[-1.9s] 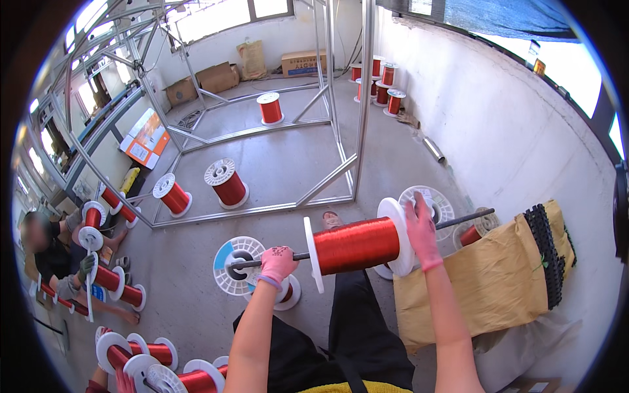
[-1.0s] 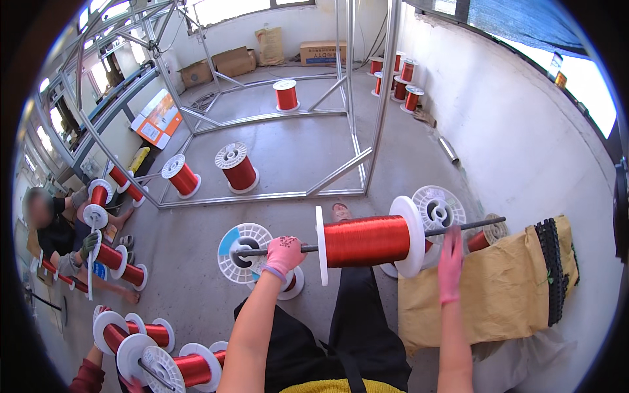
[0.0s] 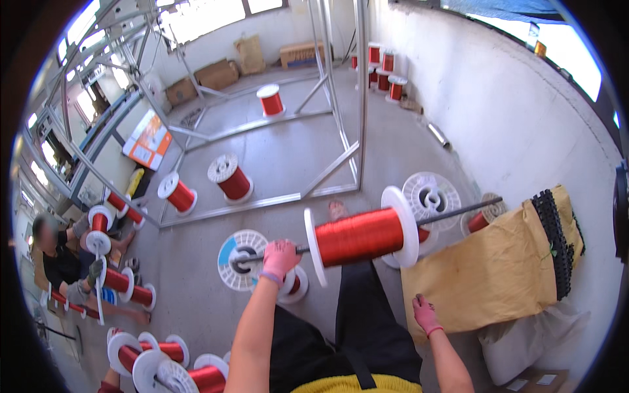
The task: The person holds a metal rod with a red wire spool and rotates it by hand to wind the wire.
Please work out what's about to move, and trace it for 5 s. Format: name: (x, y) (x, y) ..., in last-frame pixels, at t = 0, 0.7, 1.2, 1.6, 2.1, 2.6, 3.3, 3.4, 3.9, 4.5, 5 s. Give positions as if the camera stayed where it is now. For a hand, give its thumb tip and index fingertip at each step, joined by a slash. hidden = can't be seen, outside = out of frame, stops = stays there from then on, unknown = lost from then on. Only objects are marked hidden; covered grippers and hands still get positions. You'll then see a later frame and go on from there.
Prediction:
right hand: (414, 303)/(416, 298) (400, 181)/(413, 173) (412, 296)/(418, 288) (422, 279)/(425, 273) (400, 183)/(414, 171) (416, 303)/(425, 295) (413, 178)/(428, 166) (402, 187)/(421, 174) (419, 299)/(426, 290) (444, 205)/(460, 195) (410, 226)/(423, 209)

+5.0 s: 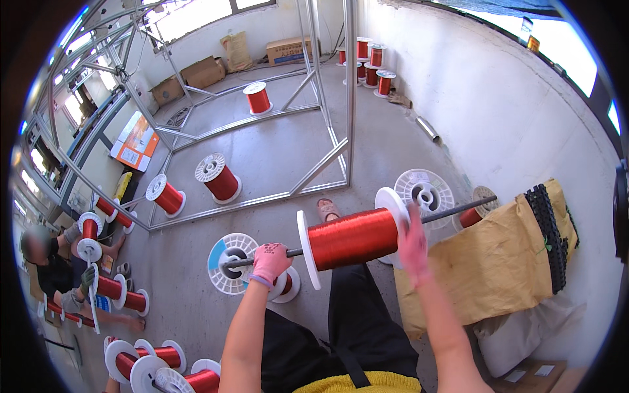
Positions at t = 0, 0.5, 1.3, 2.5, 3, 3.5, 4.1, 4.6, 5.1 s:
right hand: (400, 222)/(412, 204) (425, 275)/(431, 265) (402, 231)/(419, 211) (397, 193)/(404, 185) (419, 284)/(421, 277) (394, 178)/(408, 171) (417, 284)/(421, 276) (437, 245)/(440, 236) (401, 213)/(412, 199)

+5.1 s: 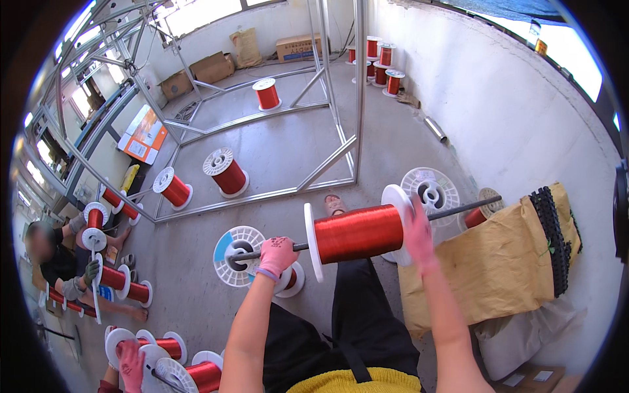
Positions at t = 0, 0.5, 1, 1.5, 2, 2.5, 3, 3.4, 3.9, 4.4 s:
dark metal rod: (302, 247) (303, 244) (307, 244) (315, 242) (318, 238) (310, 244) (301, 249) (301, 245) (289, 247) (290, 246)
right hand: (404, 211)/(416, 197) (410, 288)/(418, 276) (428, 199)/(435, 188) (414, 279)/(420, 266) (425, 263)/(428, 254) (398, 178)/(414, 171) (409, 290)/(416, 281) (434, 227)/(440, 218) (402, 248)/(418, 232) (430, 248)/(437, 239)

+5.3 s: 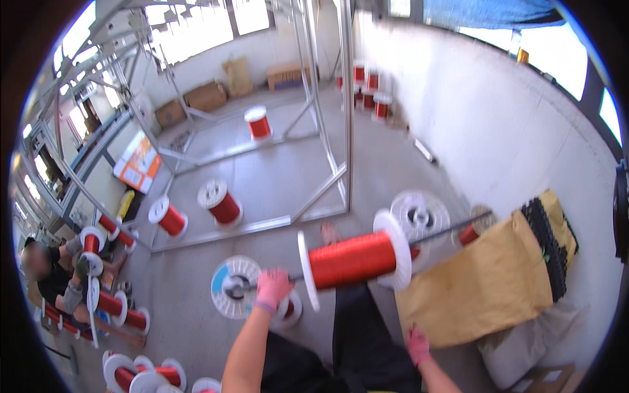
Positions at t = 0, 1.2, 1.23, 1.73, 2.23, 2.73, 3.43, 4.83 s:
red wire spool with white flanges: (353, 259) (351, 262) (350, 251) (353, 260) (357, 260) (344, 260) (353, 258) (378, 253)
dark metal rod: (297, 277) (297, 278) (295, 269) (296, 276) (299, 276) (285, 277) (281, 272) (315, 269)
right hand: (411, 329)/(414, 319) (412, 319)/(415, 315) (408, 315)/(411, 313) (428, 254)/(427, 250) (404, 300)/(411, 288) (414, 271)/(409, 268) (406, 245)/(402, 252) (425, 311)/(429, 301)

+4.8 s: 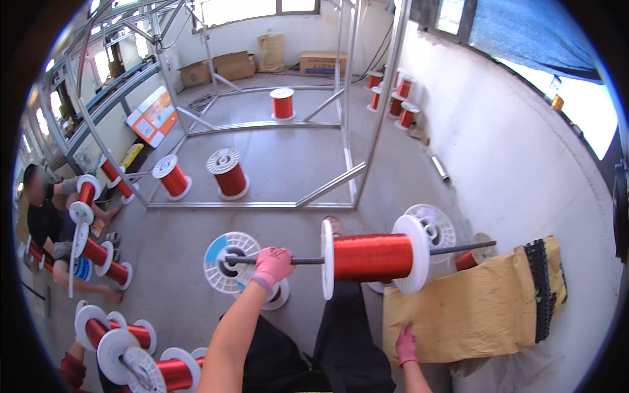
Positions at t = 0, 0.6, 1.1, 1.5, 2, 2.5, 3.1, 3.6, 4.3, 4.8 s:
red wire spool with white flanges: (374, 257) (371, 258) (366, 259) (367, 259) (365, 258) (367, 261) (366, 258) (369, 256) (363, 255) (355, 254)
dark metal rod: (309, 261) (306, 262) (302, 263) (304, 262) (300, 261) (303, 266) (298, 261) (306, 257) (298, 255) (293, 255)
right hand: (404, 324)/(411, 314) (436, 273)/(435, 265) (412, 246)/(424, 231) (411, 305)/(413, 298) (420, 208)/(426, 202) (400, 334)/(406, 326) (431, 225)/(438, 215) (399, 329)/(401, 321) (412, 219)/(425, 214) (399, 316)/(404, 308)

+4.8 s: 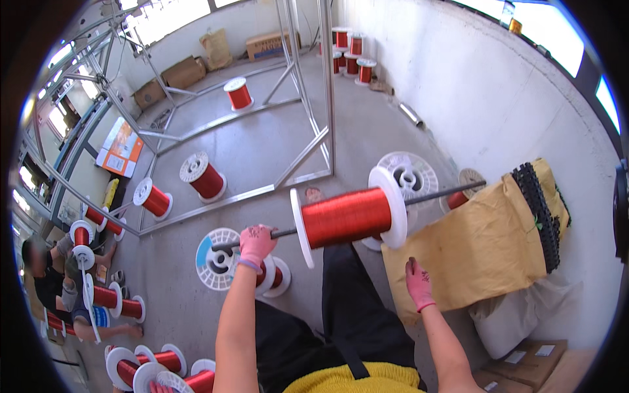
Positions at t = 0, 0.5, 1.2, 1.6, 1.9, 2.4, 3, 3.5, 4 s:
right hand: (407, 272)/(411, 263) (394, 156)/(408, 149) (402, 271)/(407, 266) (417, 227)/(422, 217) (390, 179)/(402, 171) (413, 265)/(416, 257) (392, 169)/(405, 163) (402, 271)/(407, 263) (399, 158)/(415, 145)

